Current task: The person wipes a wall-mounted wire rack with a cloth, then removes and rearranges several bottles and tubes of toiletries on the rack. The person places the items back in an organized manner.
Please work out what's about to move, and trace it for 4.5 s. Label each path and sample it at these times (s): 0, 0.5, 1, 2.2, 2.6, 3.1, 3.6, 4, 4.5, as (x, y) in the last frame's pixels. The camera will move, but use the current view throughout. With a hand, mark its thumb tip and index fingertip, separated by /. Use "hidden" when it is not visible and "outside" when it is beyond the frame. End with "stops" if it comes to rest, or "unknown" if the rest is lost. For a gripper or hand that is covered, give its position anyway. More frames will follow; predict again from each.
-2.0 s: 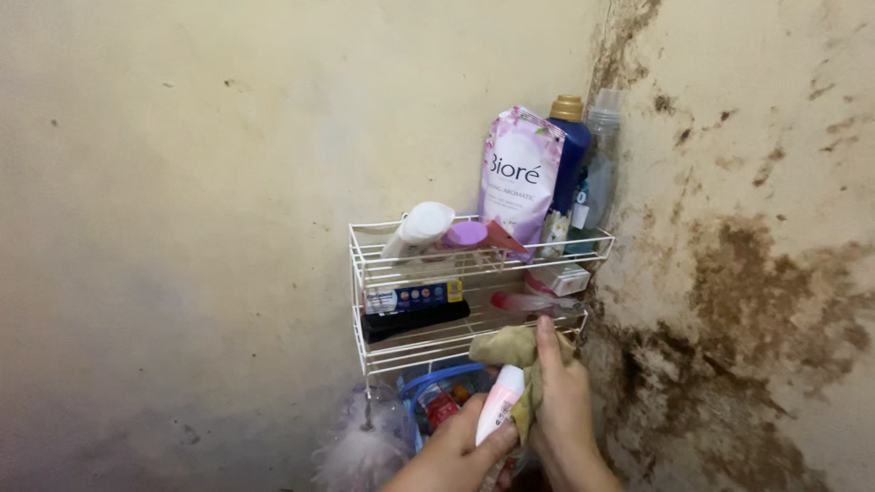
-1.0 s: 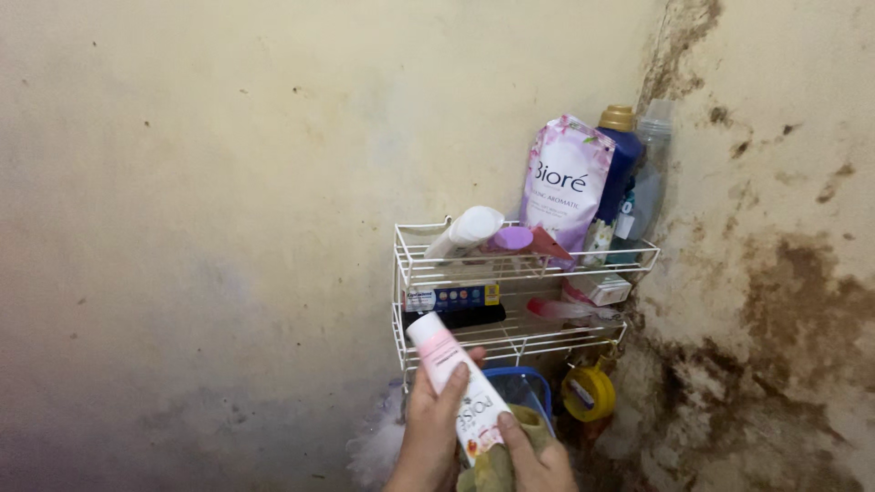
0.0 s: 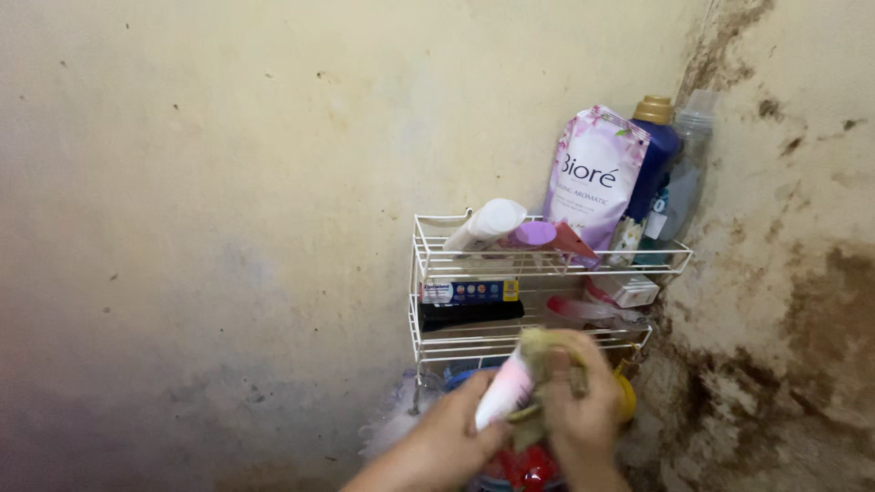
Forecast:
olive-yellow cleaning cloth: (544, 364) (698, 435) (708, 458) (736, 486) (725, 480) (702, 472) (524, 422) (599, 358) (580, 361)
white and pink Poise tube: (500, 396) (457, 183) (452, 208) (456, 213) stops
black shampoo bottle: (472, 313) (472, 313) (472, 313) (484, 316) (487, 316) (490, 314) (559, 396) (524, 435) (524, 433)
left hand: (506, 431)/(503, 387) (441, 194)/(455, 175) (447, 180)/(450, 159) (450, 307)/(443, 294) (461, 321)/(453, 307) (484, 316)/(469, 298) (511, 434)/(510, 406) (487, 457)/(495, 427) (498, 470)/(506, 446)
right hand: (556, 346)/(547, 336) (729, 404)/(696, 386) (737, 434)/(704, 414) (762, 467)/(728, 454) (750, 460)/(719, 448) (728, 456)/(704, 445) (522, 435)/(523, 395) (599, 349)/(602, 328) (628, 330)/(577, 324)

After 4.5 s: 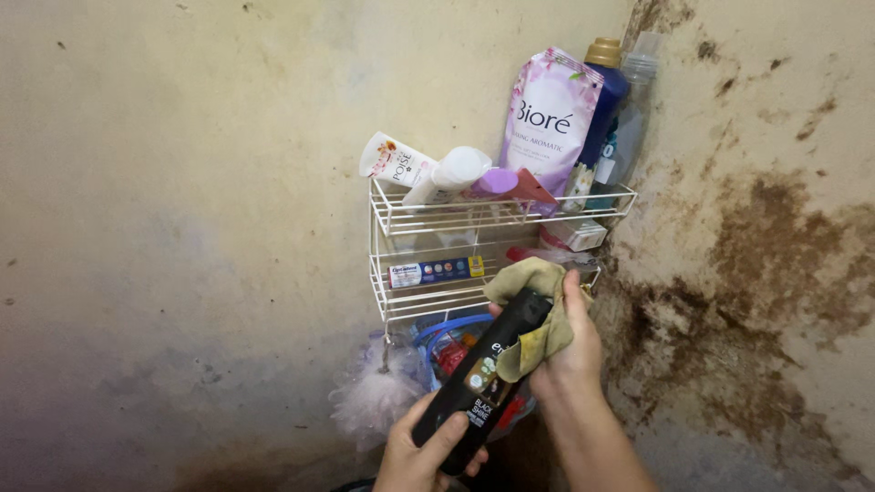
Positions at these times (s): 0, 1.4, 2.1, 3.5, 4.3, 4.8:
olive-yellow cleaning cloth: (533, 307) (459, 375) (458, 375) (482, 314) (467, 267) (462, 262)
black shampoo bottle: (484, 380) (394, 328) (382, 332) (438, 394) (315, 337) (283, 200)
left hand: (461, 417)/(467, 394) (430, 365)/(391, 332) (401, 311)/(397, 299) (426, 380)/(422, 369) (320, 315)/(328, 311) (305, 209)/(284, 191)
right hand: (577, 274)/(529, 272) (460, 361)/(451, 333) (457, 361)/(442, 353) (477, 255)/(484, 254) (473, 296)/(484, 280) (399, 132)/(366, 97)

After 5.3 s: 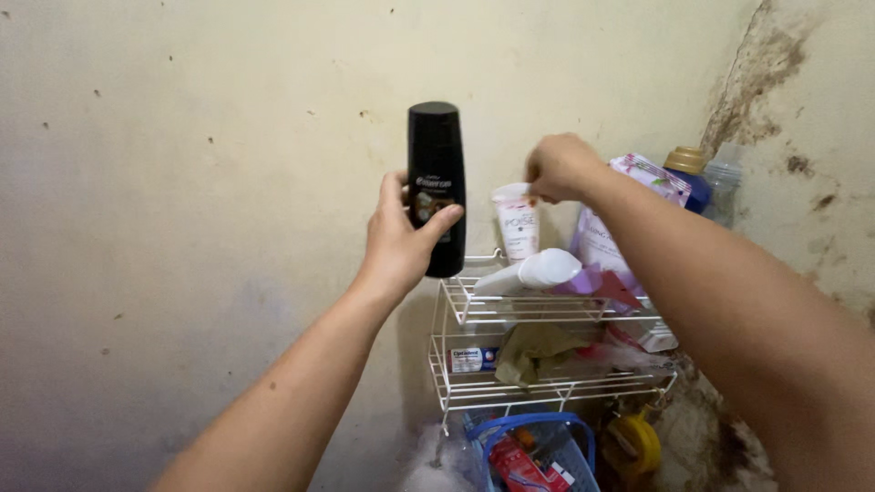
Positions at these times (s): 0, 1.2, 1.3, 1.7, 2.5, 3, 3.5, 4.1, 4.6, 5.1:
white and pink Poise tube: (520, 227) (555, 239) (555, 239) (555, 239) (555, 239) (555, 239) (555, 239) (555, 239) (551, 236) (538, 256)
black shampoo bottle: (436, 190) (482, 209) (484, 209) (475, 214) (511, 179) stops
white Clear shampoo bottle: (526, 275) (514, 269) (509, 257) (496, 237) (480, 244) (481, 234) (482, 240) (482, 241) (478, 285) (477, 291)
small purple-capped bottle: (580, 283) (580, 283) (580, 283) (580, 283) (580, 283) (541, 268) (511, 257) (508, 260) (502, 276) (499, 278)
left hand: (458, 208)/(420, 178) (492, 227)/(456, 204) (492, 228)/(458, 206) (481, 234)/(452, 219) (486, 272)/(461, 236) (497, 273)/(455, 229) (484, 282)/(472, 221) (491, 287)/(463, 213) (513, 244)/(534, 209) (505, 221)/(511, 219)
right hand: (538, 196)/(536, 197) (531, 282)/(499, 252) (526, 255)/(502, 225) (512, 211)/(496, 178) (514, 245)/(510, 203) (557, 270)/(547, 245) (509, 217)/(516, 213) (538, 204)/(526, 201) (545, 212)/(555, 194) (531, 216)/(538, 214)

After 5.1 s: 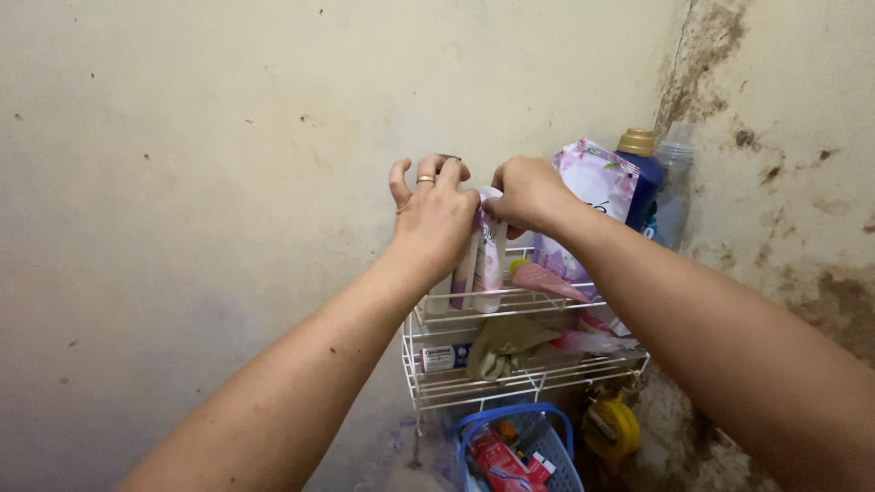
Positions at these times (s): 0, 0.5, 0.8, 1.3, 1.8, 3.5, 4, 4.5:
white Clear shampoo bottle: (440, 290) (440, 287) (441, 248) stops
pink tube with yellow cap: (547, 280) (547, 280) (552, 285) (554, 257) (543, 282) (370, 446) hidden hidden
Ciptadent toothpaste box: (448, 357) (448, 357) (448, 357) (448, 357) (448, 357) (561, 295) (527, 223) (516, 250)
left hand: (465, 215)/(470, 212) (470, 225)/(474, 206) (450, 238)/(453, 214) (408, 282)/(409, 263) (482, 386)/(459, 329) (387, 466)/(383, 456) unknown
right hand: (492, 207)/(499, 204) (496, 218)/(505, 209) (556, 326)/(535, 262) (582, 245)/(570, 230) (595, 253)/(575, 229) (581, 316)/(572, 283) (523, 212)/(537, 172) (485, 219)/(478, 193)

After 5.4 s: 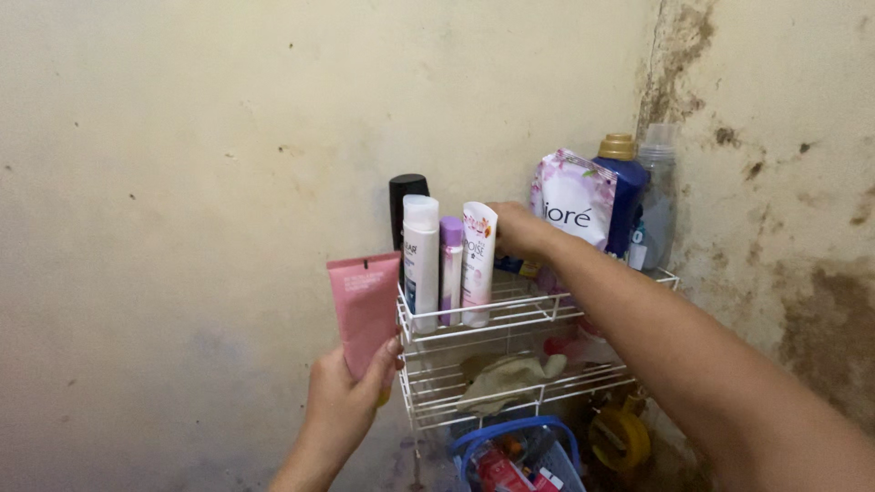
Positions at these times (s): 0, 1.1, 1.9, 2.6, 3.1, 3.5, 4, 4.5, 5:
pink tube with yellow cap: (368, 321) (373, 202) (378, 216) (383, 249) (386, 273) (369, 285) (409, 274) (404, 249) (350, 298)
Ciptadent toothpaste box: (510, 264) (502, 274) (508, 275) (508, 275) (508, 275) (497, 273) (508, 243) (472, 267) (414, 341)
left hand: (394, 345)/(398, 354) (394, 225)/(404, 229) (419, 258)/(401, 239) (418, 286)/(409, 265) (423, 308)/(415, 290) (408, 323)/(401, 306) (447, 316)/(439, 298) (504, 313)/(452, 258) (440, 338)/(427, 319)
right hand: (487, 251)/(476, 231) (486, 254)/(480, 234) (452, 248)/(462, 210) (534, 193)/(536, 166) (522, 247)/(510, 220) (494, 259)/(487, 243) (505, 269)/(510, 253) (492, 299)/(508, 264) (569, 165)/(582, 139)

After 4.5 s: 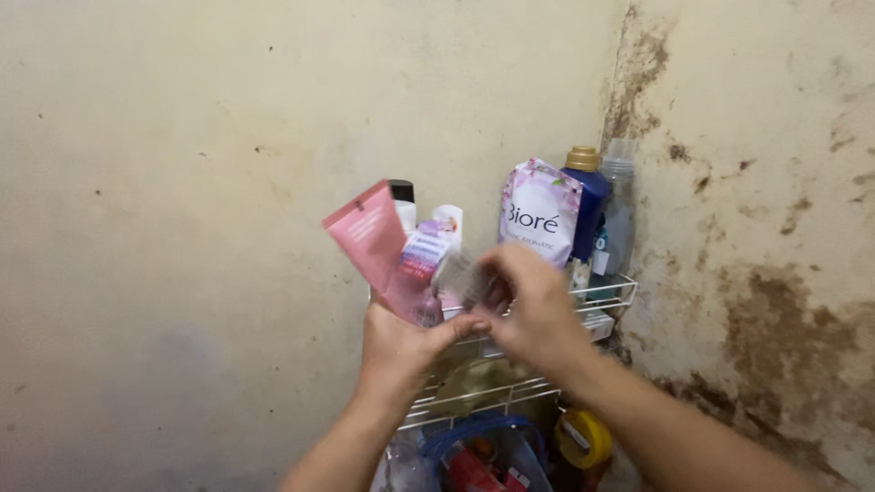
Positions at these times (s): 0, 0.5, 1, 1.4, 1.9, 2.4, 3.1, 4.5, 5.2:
pink tube with yellow cap: (381, 253) (326, 302) (279, 371) (270, 383) (329, 345) (345, 349) (373, 303) (363, 342) (361, 355)
Ciptadent toothpaste box: (448, 269) (392, 343) (349, 408) (346, 419) (397, 389) (411, 393) (437, 335) (504, 287) (503, 291)
purple Biore refill pouch: (537, 225) (536, 234) (517, 231) (506, 239) (508, 234) stops
left hand: (479, 316)/(428, 262) (417, 341)/(403, 323) (376, 415)/(350, 372) (369, 426)/(340, 383) (417, 399)/(407, 372) (430, 403)/(419, 377) (454, 329)/(442, 313) (423, 374)/(409, 350) (415, 384)/(407, 363)
right hand: (468, 303)/(483, 269) (539, 176)/(551, 151) (517, 177)/(518, 160) (513, 178)/(505, 166) (508, 170)/(509, 164) (509, 171)/(502, 166) (469, 388)/(457, 325) (524, 296)/(506, 273) (529, 297)/(505, 277)

